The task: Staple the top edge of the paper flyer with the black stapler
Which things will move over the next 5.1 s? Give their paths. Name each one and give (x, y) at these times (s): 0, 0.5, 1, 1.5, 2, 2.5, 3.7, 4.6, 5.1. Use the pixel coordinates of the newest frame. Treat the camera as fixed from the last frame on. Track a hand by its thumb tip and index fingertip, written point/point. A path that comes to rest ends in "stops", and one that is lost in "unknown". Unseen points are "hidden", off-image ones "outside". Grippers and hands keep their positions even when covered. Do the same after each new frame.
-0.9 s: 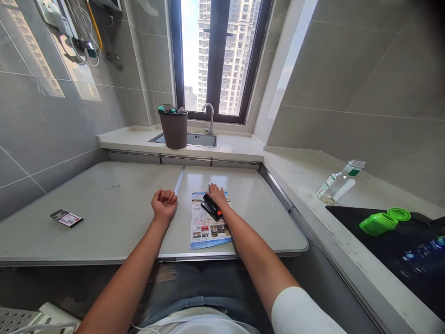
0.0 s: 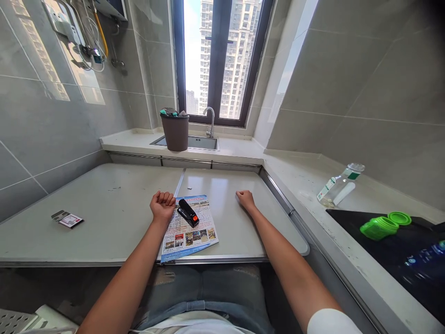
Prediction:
black stapler: (188, 212) (188, 212) (188, 212) (188, 212) (216, 205) (213, 205) (215, 206) (214, 205) (210, 205)
printed paper flyers: (189, 228) (189, 228) (189, 230) (217, 222) stops
left hand: (162, 191)/(159, 203) (162, 191)/(159, 202) (163, 189)/(159, 203) (198, 203)/(187, 210) (202, 214)/(204, 210) (201, 214)/(204, 203) (202, 213)/(203, 210) (202, 206)/(200, 204) (199, 204)/(200, 204)

